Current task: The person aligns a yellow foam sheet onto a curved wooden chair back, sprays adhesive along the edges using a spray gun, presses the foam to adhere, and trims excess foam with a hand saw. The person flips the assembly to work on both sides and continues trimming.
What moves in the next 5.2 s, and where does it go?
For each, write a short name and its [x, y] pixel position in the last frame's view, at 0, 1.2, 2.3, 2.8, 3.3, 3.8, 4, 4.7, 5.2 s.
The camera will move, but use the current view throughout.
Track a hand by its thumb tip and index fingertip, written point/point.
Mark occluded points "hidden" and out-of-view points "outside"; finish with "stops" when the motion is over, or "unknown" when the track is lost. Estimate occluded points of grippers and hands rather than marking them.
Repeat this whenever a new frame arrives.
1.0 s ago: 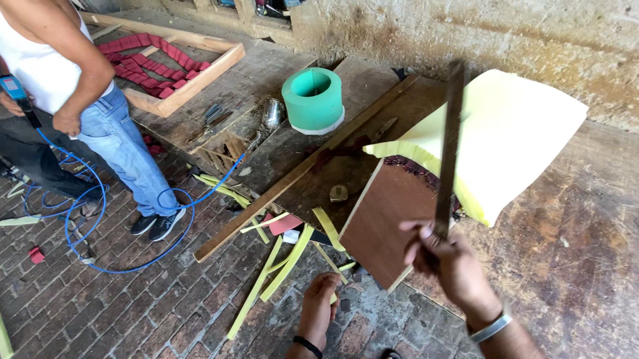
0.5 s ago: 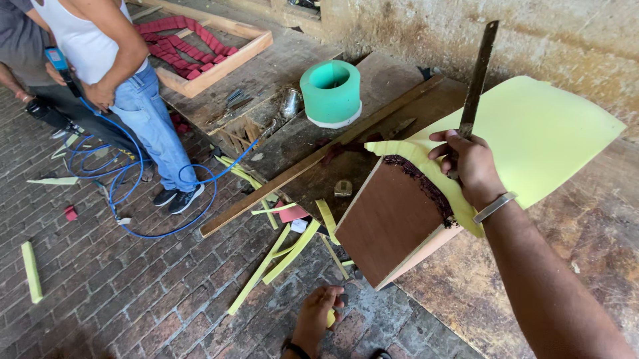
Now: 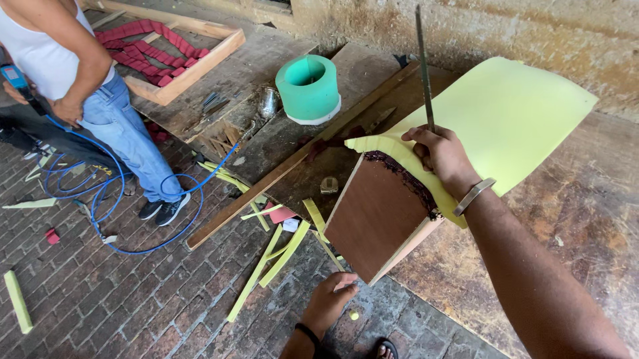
long metal saw blade: [426, 85] [439, 144] [472, 135] [458, 80] [424, 103] [429, 99] [428, 98] [429, 104] [481, 150]
large yellow foam sheet: [494, 125] [521, 178] [542, 231] [553, 194] [564, 174] [557, 168] [555, 168] [571, 184] [601, 192]
curved wooden chair back: [381, 214] [357, 242] [387, 255] [454, 238] [460, 216] [454, 212] [453, 211] [456, 224] [483, 232]
left hand: [353, 286]/[353, 277] [331, 244]/[329, 244] [408, 242]/[418, 196] [405, 171]/[415, 128] [406, 154]/[418, 113] [421, 143]/[426, 112] [414, 152]/[423, 113] [415, 153]/[424, 115] [469, 192]/[466, 140]
right hand: [416, 133]/[407, 140] [395, 196]/[391, 193] [449, 201]/[442, 205] [418, 160]/[443, 135] [421, 162]/[461, 134] [424, 158]/[467, 128] [418, 162]/[466, 128] [432, 162]/[473, 137] [472, 195]/[505, 163]

